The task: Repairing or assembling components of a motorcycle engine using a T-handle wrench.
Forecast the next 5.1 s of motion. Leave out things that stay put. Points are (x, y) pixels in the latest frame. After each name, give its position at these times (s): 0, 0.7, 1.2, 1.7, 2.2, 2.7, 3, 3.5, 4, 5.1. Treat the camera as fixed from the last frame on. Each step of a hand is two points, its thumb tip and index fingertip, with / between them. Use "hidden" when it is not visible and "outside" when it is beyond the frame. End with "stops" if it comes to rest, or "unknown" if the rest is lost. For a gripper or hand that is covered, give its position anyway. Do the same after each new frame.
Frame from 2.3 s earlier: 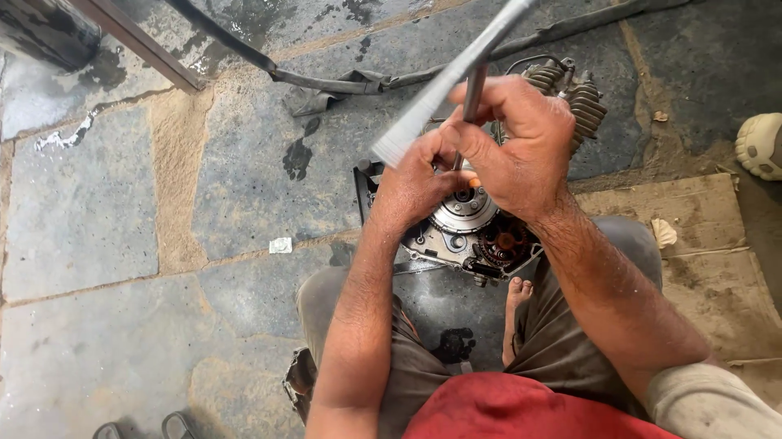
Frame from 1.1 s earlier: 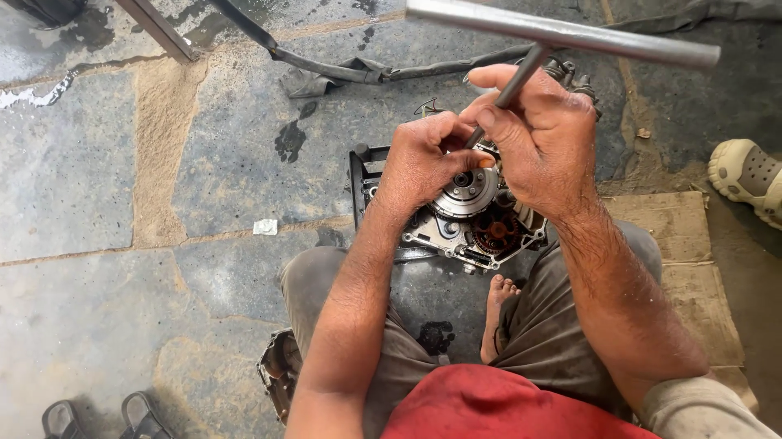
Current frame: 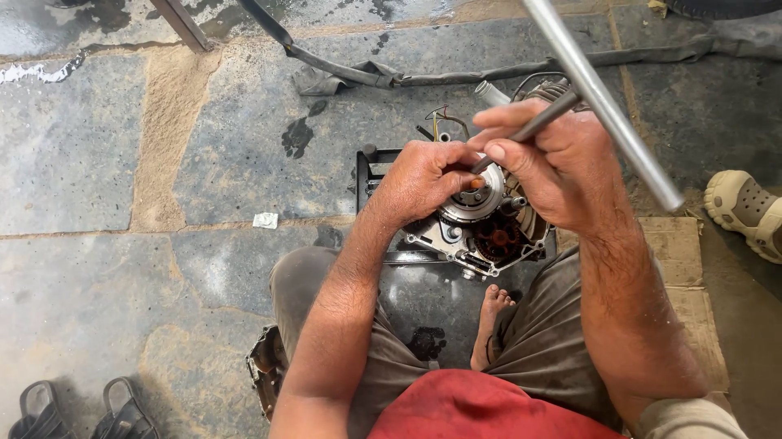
steel T-handle wrench: (546, 116) (542, 124) (542, 135) (548, 109) (546, 97) (538, 117) (533, 110) (525, 121) (508, 119) (537, 105)
right hand: (489, 142)/(482, 127) (487, 133)/(494, 126) (488, 143)/(496, 141) (662, 93)/(566, 83) (604, 94)/(561, 73) (664, 60)/(554, 107) (599, 73)/(546, 77) (600, 66)/(538, 82) (622, 69)/(533, 87) (607, 65)/(561, 61)

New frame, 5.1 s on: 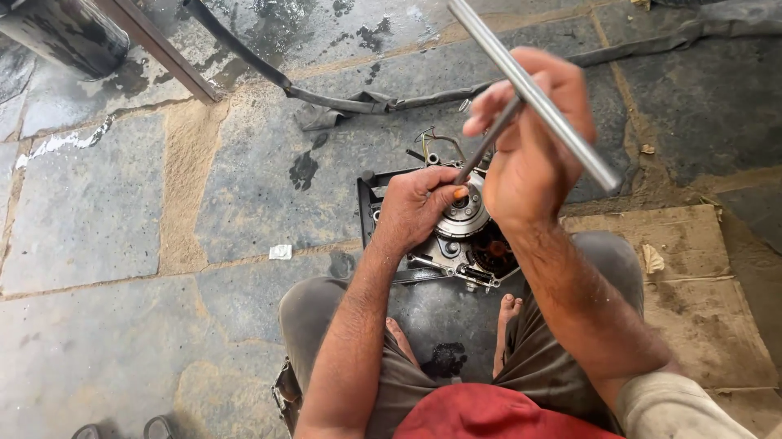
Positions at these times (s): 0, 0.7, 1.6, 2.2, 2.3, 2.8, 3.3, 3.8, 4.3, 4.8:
steel T-handle wrench: (501, 122) (508, 121) (467, 170) (502, 134) (499, 142) (542, 120) (536, 116) (537, 121) (530, 130) (492, 131)
left hand: (465, 193)/(465, 176) (474, 196)/(466, 180) (484, 189)/(473, 172) (467, 199)/(468, 179) (472, 202)/(462, 184) (479, 201)/(475, 173) (475, 190)/(477, 174) (475, 191)/(481, 175) (478, 193)/(478, 179) (467, 191)/(464, 181)
right hand: (543, 83)/(506, 82) (550, 93)/(502, 84) (433, 158)/(435, 118) (443, 158)/(451, 101) (445, 164)/(450, 117) (492, 136)/(497, 137) (481, 135)/(499, 138) (486, 133)/(498, 133) (642, 90)/(553, 93) (551, 132)/(521, 82)

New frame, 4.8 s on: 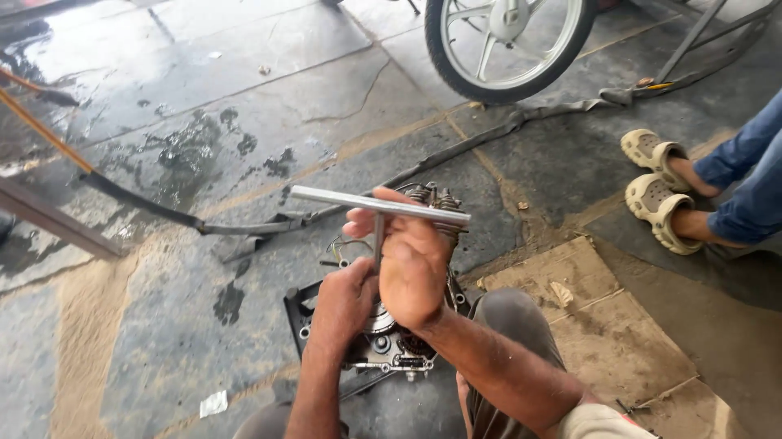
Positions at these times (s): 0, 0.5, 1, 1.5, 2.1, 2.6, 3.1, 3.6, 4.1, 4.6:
steel T-handle wrench: (379, 229) (402, 224) (382, 203) (400, 215) (406, 216) (389, 214) (394, 227) (388, 214) (392, 232) (403, 224)
left hand: (379, 279)/(376, 271) (395, 276)/(382, 276) (397, 270)/(381, 271) (397, 272)/(392, 258) (398, 273)/(393, 259) (395, 272)/(391, 259) (393, 274)/(392, 256) (397, 273)/(379, 267) (395, 275)/(391, 260) (391, 278)/(385, 256)
right hand: (404, 228)/(379, 196) (424, 210)/(400, 182) (388, 227)/(393, 163) (393, 195)/(388, 169) (410, 199)/(399, 178) (399, 198)/(384, 174) (426, 186)/(375, 215) (360, 230)/(363, 211) (360, 247)/(359, 203) (369, 247)/(369, 207)

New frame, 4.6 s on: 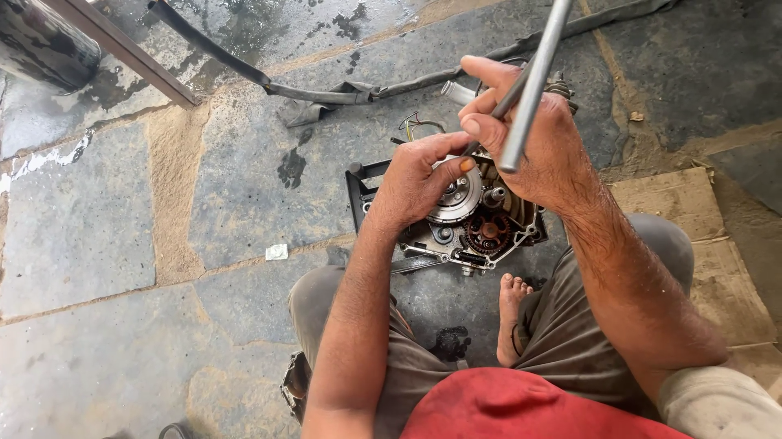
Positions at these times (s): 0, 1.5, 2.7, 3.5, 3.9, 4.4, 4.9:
steel T-handle wrench: (510, 98) (505, 109) (515, 109) (502, 146) (533, 133) (531, 120) (513, 115)
left hand: (476, 167)/(472, 140) (300, 147)/(236, 118) (449, 184)/(447, 156) (465, 201)/(467, 172) (474, 198)/(473, 182) (475, 201)/(473, 180) (475, 198)/(463, 190)
right hand: (463, 122)/(470, 67) (477, 108)/(482, 70) (471, 134)/(478, 135) (470, 164)/(465, 162) (490, 143)/(659, 37) (622, 80)/(511, 133) (547, 117)/(566, 39)

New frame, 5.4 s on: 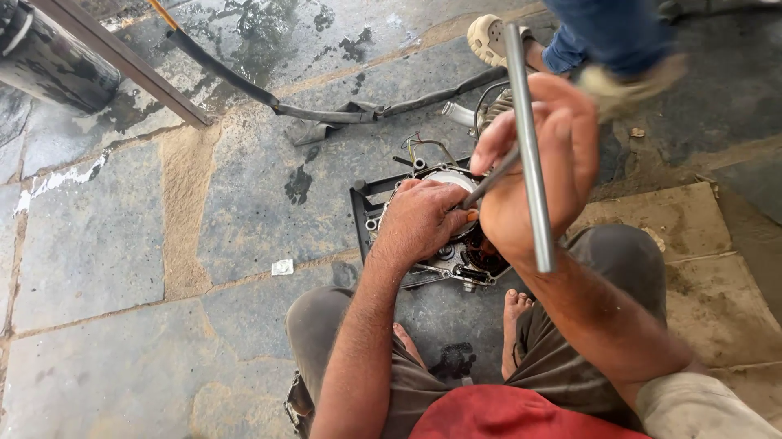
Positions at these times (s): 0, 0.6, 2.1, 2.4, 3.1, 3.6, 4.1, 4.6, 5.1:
steel T-handle wrench: (506, 162) (529, 153) (500, 145) (517, 140) (496, 138) (513, 139) (516, 136) (520, 136) (514, 140)
left hand: (474, 218)/(461, 208) (479, 216)/(480, 195) (480, 206)/(480, 190) (498, 209)/(470, 191) (483, 212)/(455, 195) (430, 181)/(422, 165) (439, 193)/(437, 175) (449, 199)/(455, 181) (442, 191)/(445, 171)
right hand: (556, 121)/(515, 99) (572, 115)/(507, 139) (464, 144)/(467, 114) (466, 162)/(477, 116) (461, 169)/(462, 119) (478, 165)/(476, 147) (478, 156)/(485, 143) (480, 155)/(494, 152) (476, 149)/(498, 149)

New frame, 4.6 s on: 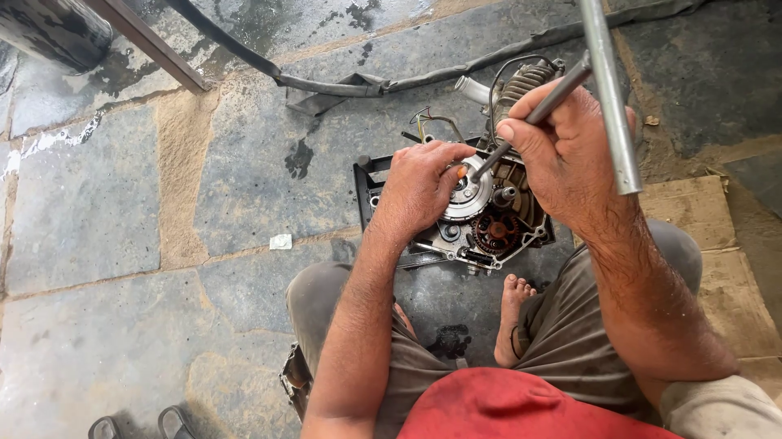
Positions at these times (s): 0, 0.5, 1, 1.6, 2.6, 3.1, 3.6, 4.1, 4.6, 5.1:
steel T-handle wrench: (550, 101) (542, 106) (525, 129) (519, 104) (560, 103) (514, 114) (491, 111) (492, 94) (499, 95) (504, 94)
left hand: (463, 170)/(470, 152) (457, 161)/(461, 140) (494, 181)/(493, 166) (503, 168)/(495, 158) (455, 157)/(465, 129) (464, 168)/(473, 147) (464, 163)/(472, 142) (476, 163)/(466, 123) (491, 169)/(451, 150) (481, 165)/(470, 148)
right hand: (505, 121)/(520, 119) (501, 115)/(524, 116) (501, 147)/(490, 84) (494, 128)/(504, 70) (519, 102)/(523, 100) (479, 109)/(497, 112) (476, 121)/(473, 63) (459, 116)/(470, 80) (464, 116)/(475, 77) (467, 117)/(477, 72)

